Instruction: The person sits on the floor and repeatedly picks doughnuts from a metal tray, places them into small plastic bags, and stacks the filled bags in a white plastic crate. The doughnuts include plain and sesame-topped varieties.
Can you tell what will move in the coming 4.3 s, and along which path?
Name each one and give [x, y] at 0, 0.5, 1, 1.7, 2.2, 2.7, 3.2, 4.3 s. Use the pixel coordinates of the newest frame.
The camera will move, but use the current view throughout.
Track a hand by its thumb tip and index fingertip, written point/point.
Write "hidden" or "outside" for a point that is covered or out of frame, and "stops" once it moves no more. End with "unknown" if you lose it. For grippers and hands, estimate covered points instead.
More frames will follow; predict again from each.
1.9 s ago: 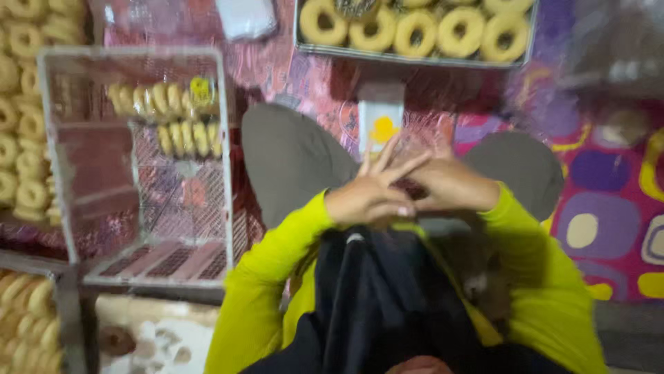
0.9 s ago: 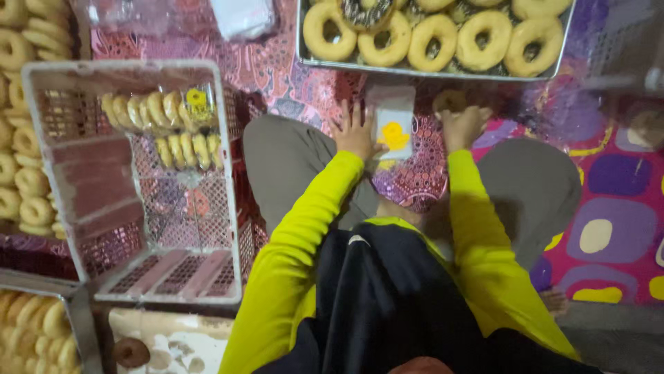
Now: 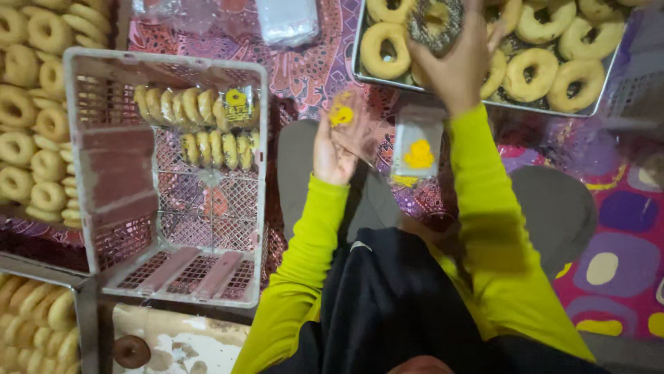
sprinkle-topped doughnut: [436, 23] [414, 165] [448, 200] [402, 173] [427, 214] [429, 246] hidden [394, 153]
clear bag with yellow logo: [351, 121] [404, 150] [450, 192] [402, 171] [429, 212] [431, 244] hidden [395, 153]
left hand: [318, 112]/[342, 97] [393, 128]/[389, 107] [417, 160]/[424, 146] [368, 139]/[380, 138] [406, 180]/[415, 178] [405, 200]/[414, 203] [405, 205]/[411, 205] [363, 181]/[355, 160]
right hand: [408, 55]/outside [414, 174]/[472, 104] [459, 153]/[455, 148] [447, 127]/[445, 126] [430, 195]/[429, 183] [463, 99]/[458, 85] [450, 130]/[434, 118] [400, 156]/[396, 144]

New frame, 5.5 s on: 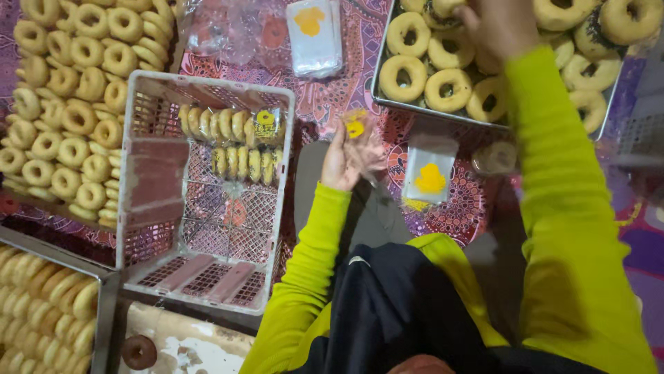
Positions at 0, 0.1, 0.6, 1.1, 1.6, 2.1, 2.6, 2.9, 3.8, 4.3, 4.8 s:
sprinkle-topped doughnut: [447, 7] [460, 48] [435, 170] [454, 234] [448, 248] [344, 204] [481, 147] [453, 165] hidden hidden hidden
clear bag with yellow logo: [362, 140] [369, 136] [436, 157] [470, 235] [469, 259] [354, 207] [488, 148] [457, 167] hidden hidden hidden
left hand: [338, 121]/[360, 113] [345, 124]/[370, 114] [443, 157]/[449, 142] [450, 198]/[458, 190] [438, 239]/[470, 235] [335, 219]/[331, 213] [475, 159]/[467, 149] [457, 182]/[426, 154] [210, 170]/[200, 169] [273, 144]/[264, 137] [352, 141]/[350, 121]
right hand: [456, 16]/[472, 10] [471, 79]/[478, 68] [451, 185]/[462, 151] [469, 216]/[472, 194] [423, 258]/[418, 240] [365, 208]/[363, 202] [491, 147]/[499, 150] [473, 177]/[465, 164] [510, 223]/[502, 215] [501, 227]/[496, 221] [460, 200]/[477, 180]

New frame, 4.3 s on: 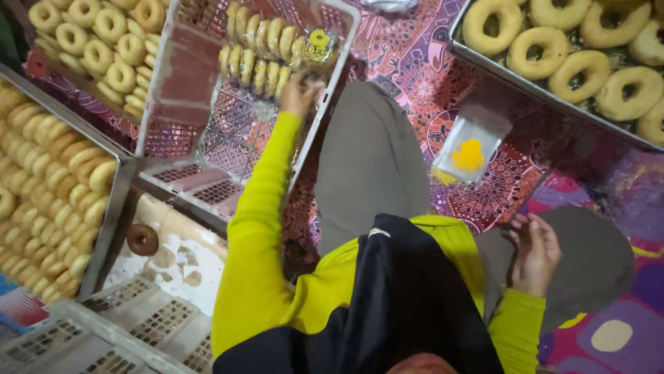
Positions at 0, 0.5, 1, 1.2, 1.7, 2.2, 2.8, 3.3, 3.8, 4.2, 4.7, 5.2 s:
sprinkle-topped doughnut: hidden hidden hidden hidden hidden [510, 169] [527, 182] [474, 273] [466, 277] [488, 258] [438, 213] [470, 166]
clear bag with yellow logo: [470, 146] [470, 146] [470, 146] [475, 158] [437, 86] [498, 104] [558, 192] [505, 281] [486, 282] [501, 259] [444, 215] [472, 166]
left hand: [318, 88]/[310, 79] [402, 103]/[405, 81] [438, 169]/[452, 125] [442, 169]/[454, 124] [402, 86]/[428, 84] [447, 81]/[467, 86] [504, 182]/[513, 157] [479, 230]/[489, 227] [478, 233]/[470, 230] [483, 233]/[485, 224] [408, 188]/[411, 186] [419, 188]/[417, 160]
right hand: [534, 229]/[531, 221] [496, 192]/[522, 176] [462, 136]/[465, 134] [445, 137]/[450, 139] [582, 21]/[607, 3] [531, 178]/[509, 147] [525, 189]/[530, 181] [572, 231]/[578, 218] [552, 237]/[561, 234] [510, 244]/[520, 216] [456, 186]/[445, 186] [478, 176]/[489, 171]

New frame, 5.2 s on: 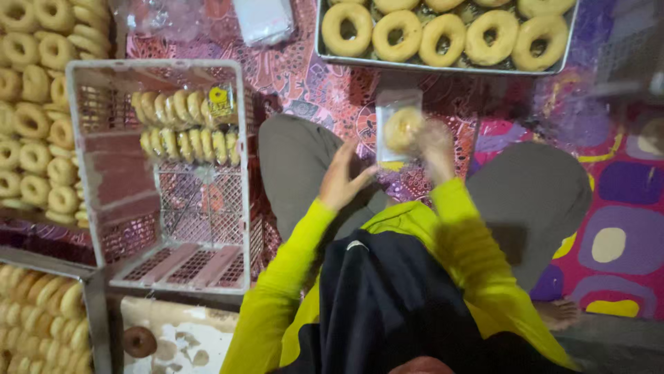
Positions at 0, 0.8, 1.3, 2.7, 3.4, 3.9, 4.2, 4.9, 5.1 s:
sprinkle-topped doughnut: [404, 130] [457, 110] [457, 110] [457, 110] [457, 110] [457, 110] [457, 110] hidden hidden
clear bag with yellow logo: [404, 130] [457, 110] [457, 110] [457, 110] [457, 110] [457, 110] [457, 110] hidden hidden
sprinkle-topped doughnut: hidden hidden hidden [420, 122] [408, 181] [400, 226] [314, 146] [467, 101] [467, 101]
clear bag with yellow logo: [395, 109] [406, 126] [367, 91] [415, 118] [438, 196] [401, 223] [314, 146] [467, 101] [467, 101]
left hand: [366, 168]/[355, 143] [386, 140]/[347, 101] [338, 78]/[368, 67] [415, 107]/[435, 99] [424, 183]/[432, 176] [377, 168]/[398, 171] [306, 172]/[302, 171] [392, 146]/[384, 98] [386, 145]/[383, 102]
right hand: [418, 135]/[427, 126] [412, 126]/[413, 114] outside [438, 145]/[486, 91] [458, 175]/[459, 156] [404, 188]/[394, 182] [343, 161]/[347, 159] [397, 111]/[398, 105] [383, 119]/[391, 117]

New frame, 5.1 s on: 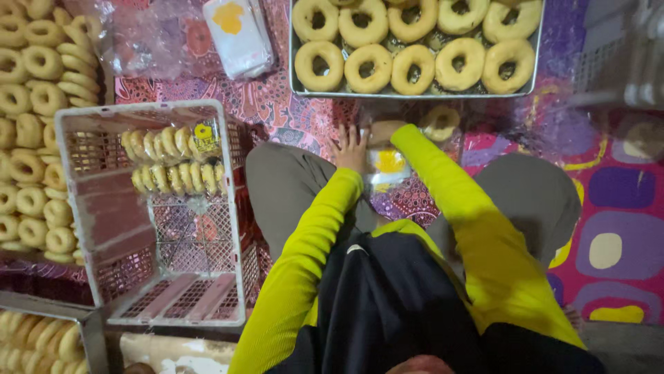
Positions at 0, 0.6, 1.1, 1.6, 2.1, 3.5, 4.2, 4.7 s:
sprinkle-topped doughnut: hidden hidden [398, 168] [417, 193] hidden [258, 228] hidden hidden
clear bag with yellow logo: [389, 160] [390, 147] [391, 185] [412, 295] hidden [242, 240] hidden hidden
left hand: [373, 167]/[365, 128] [344, 116]/[371, 105] [398, 145]/[389, 117] [393, 168]/[401, 153] [404, 235]/[416, 226] [270, 234]/[234, 205] [310, 170]/[308, 157] [365, 158]/[353, 125]
right hand: [367, 143]/[375, 141] [528, 3]/outside [422, 173]/[415, 146] [431, 166]/[426, 154] [428, 249]/[408, 216] [375, 209]/[368, 181] [429, 170]/[434, 149] [369, 158]/[375, 159]

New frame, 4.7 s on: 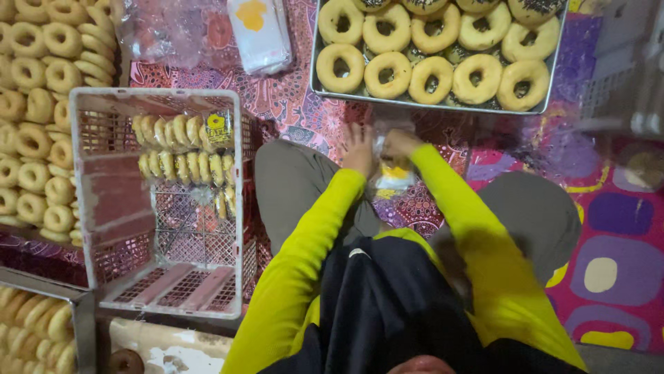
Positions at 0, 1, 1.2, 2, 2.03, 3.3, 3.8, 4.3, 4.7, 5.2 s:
sprinkle-topped doughnut: [387, 76] [386, 172] [389, 143] hidden hidden [455, 134] stops
clear bag with yellow logo: [393, 161] [377, 152] [383, 147] hidden hidden [455, 134] stops
sprinkle-topped doughnut: [340, 68] [340, 68] [340, 68] [340, 68] [340, 68] [340, 68] [340, 68] [376, 178] [390, 132] [428, 237]
clear bag with yellow logo: hidden hidden hidden [400, 191] [400, 191] [394, 158] [314, 141] [332, 120] [391, 146] [431, 246]
left hand: [375, 155]/[366, 121] [384, 153]/[380, 127] [392, 141]/[398, 131] [418, 234]/[436, 218] [415, 235]/[435, 219] [386, 170]/[378, 122] [306, 120]/[324, 112] [312, 114]/[338, 107] [393, 149]/[404, 135] [416, 203]/[421, 195]
right hand: [379, 156]/[385, 158] [407, 180]/[395, 157] [411, 185]/[435, 144] [434, 246]/[423, 194] [426, 246]/[415, 203] [381, 133]/[386, 130] [347, 177]/[341, 169] [395, 159]/[376, 144] [412, 170]/[437, 132] [429, 212]/[427, 195]

